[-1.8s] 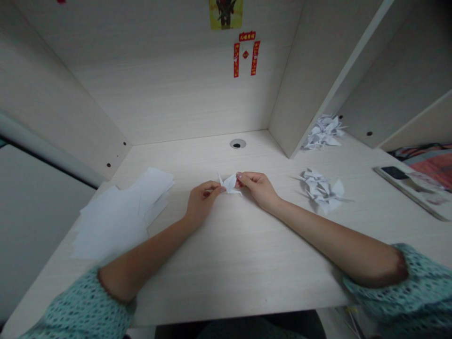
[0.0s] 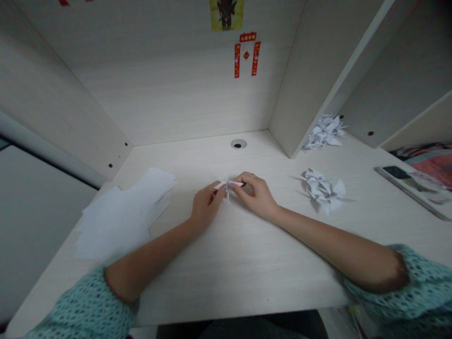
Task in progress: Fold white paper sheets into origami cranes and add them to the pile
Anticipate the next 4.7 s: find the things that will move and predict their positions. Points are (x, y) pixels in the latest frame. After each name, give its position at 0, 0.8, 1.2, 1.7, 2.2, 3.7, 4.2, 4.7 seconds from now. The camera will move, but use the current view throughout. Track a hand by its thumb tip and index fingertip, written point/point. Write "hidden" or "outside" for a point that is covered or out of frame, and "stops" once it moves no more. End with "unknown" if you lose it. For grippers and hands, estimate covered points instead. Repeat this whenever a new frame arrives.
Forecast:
white origami crane: (227, 186) (226, 186) (225, 185) (226, 185) (229, 192) (230, 181) (231, 190) (234, 197)
left hand: (225, 187)/(225, 200) (217, 181)/(218, 200) (214, 181)/(218, 199) (216, 183)/(219, 199) (226, 189)/(222, 203) (225, 183)/(233, 193) (234, 196)/(233, 198) (237, 199)/(233, 204)
right hand: (230, 185)/(235, 191) (234, 184)/(235, 193) (235, 183)/(236, 192) (236, 182)/(237, 193) (232, 190)/(238, 198) (240, 183)/(232, 170) (241, 185)/(230, 180) (236, 189)/(228, 183)

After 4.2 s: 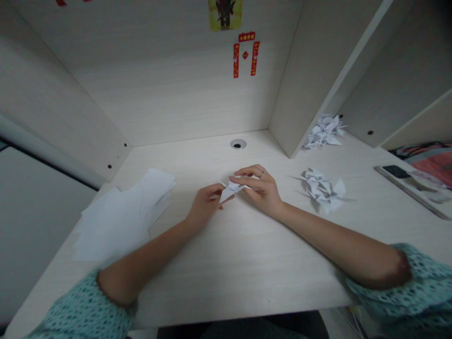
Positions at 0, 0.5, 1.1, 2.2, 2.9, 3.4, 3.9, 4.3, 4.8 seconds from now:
white origami crane: (231, 190) (234, 197) (235, 199) (225, 185) (224, 186) (226, 186) (225, 187) (230, 203) (227, 189)
left hand: (234, 196)/(233, 198) (236, 199)/(233, 204) (237, 201)/(231, 205) (222, 189)/(223, 189) (224, 190)/(224, 190) (225, 192)/(224, 194) (223, 191)/(225, 191) (231, 204)/(229, 205) (222, 180)/(222, 197)
right hand: (240, 185)/(230, 179) (236, 189)/(228, 183) (239, 188)/(238, 195) (227, 198)/(226, 197) (226, 202)/(226, 201) (227, 194)/(227, 197) (246, 168)/(242, 185) (232, 192)/(240, 202) (230, 188)/(237, 196)

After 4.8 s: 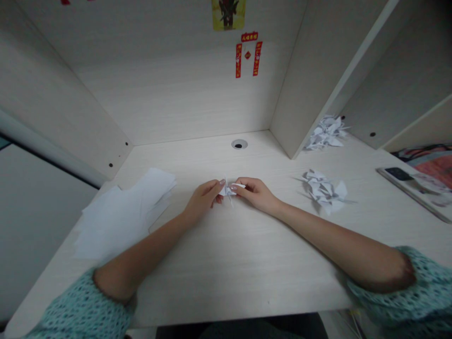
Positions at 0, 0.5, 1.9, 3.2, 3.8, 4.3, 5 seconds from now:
white origami crane: (228, 189) (228, 189) (230, 186) (228, 186) (281, 167) (298, 173) (303, 180)
left hand: (223, 180)/(223, 197) (225, 183)/(223, 195) (227, 182)/(232, 195) (218, 182)/(220, 184) (218, 182)/(222, 181) stops
right hand: (231, 187)/(238, 196) (232, 185)/(237, 196) (239, 183)/(233, 178) (237, 183)/(236, 182) (294, 160)/(295, 160) (312, 168)/(314, 169) (323, 176)/(322, 172)

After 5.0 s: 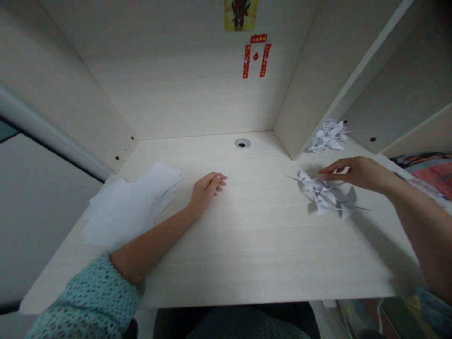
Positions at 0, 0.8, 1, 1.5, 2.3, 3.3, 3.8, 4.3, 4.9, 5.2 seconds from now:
white paper sheet: hidden hidden hidden (160, 184) (212, 188) (230, 183) (227, 182) (227, 188) stops
left hand: (220, 175)/(227, 180) (220, 176)/(227, 176) (201, 174)/(199, 165) (176, 189)/(169, 178) (197, 181)/(197, 174) (226, 183)/(225, 173) (221, 184)/(220, 174) stops
right hand: (323, 177)/(322, 173) (229, 212)/(221, 203) (229, 212)/(221, 203) (229, 212)/(221, 203) (230, 208)/(229, 178) (239, 186)/(243, 187) (240, 186)/(241, 190) (238, 189)/(238, 182) stops

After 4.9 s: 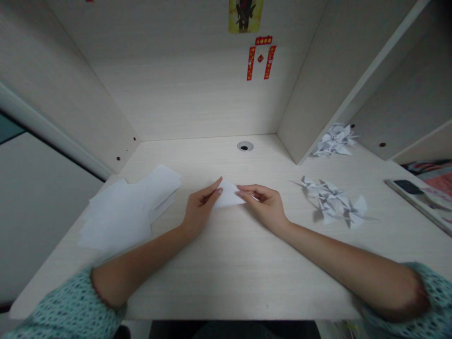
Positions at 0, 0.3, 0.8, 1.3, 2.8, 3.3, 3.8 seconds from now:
left hand: (222, 191)/(220, 179) (222, 190)/(219, 179) (221, 191)/(220, 180) (223, 192)/(222, 181) (225, 194)/(224, 182) (228, 194)/(228, 197) (218, 183)/(217, 194)
right hand: (239, 194)/(237, 189) (238, 196)/(237, 187) (238, 196)/(235, 189) (236, 199)/(231, 186) (233, 202)/(236, 206) (233, 203)/(235, 207) (238, 192)/(236, 191)

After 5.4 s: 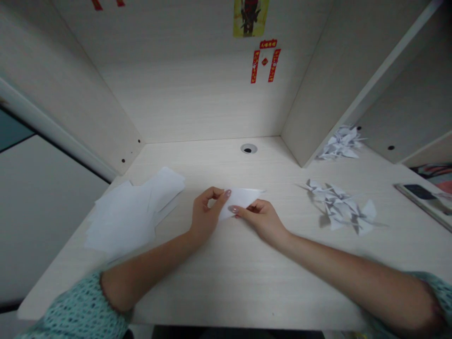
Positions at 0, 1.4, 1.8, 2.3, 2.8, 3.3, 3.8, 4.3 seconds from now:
left hand: (228, 192)/(226, 202) (237, 202)/(233, 214) (236, 201)/(228, 214) (235, 204)/(229, 213) (232, 201)/(227, 200) (234, 198)/(233, 204) (226, 189)/(227, 194) (195, 166)/(197, 168)
right hand: (232, 209)/(235, 215) (241, 197)/(249, 210) (257, 179)/(260, 190) (260, 178)/(251, 178) (241, 202)/(244, 206) (236, 207)/(235, 206) (231, 213)/(233, 221) (230, 218)/(234, 228)

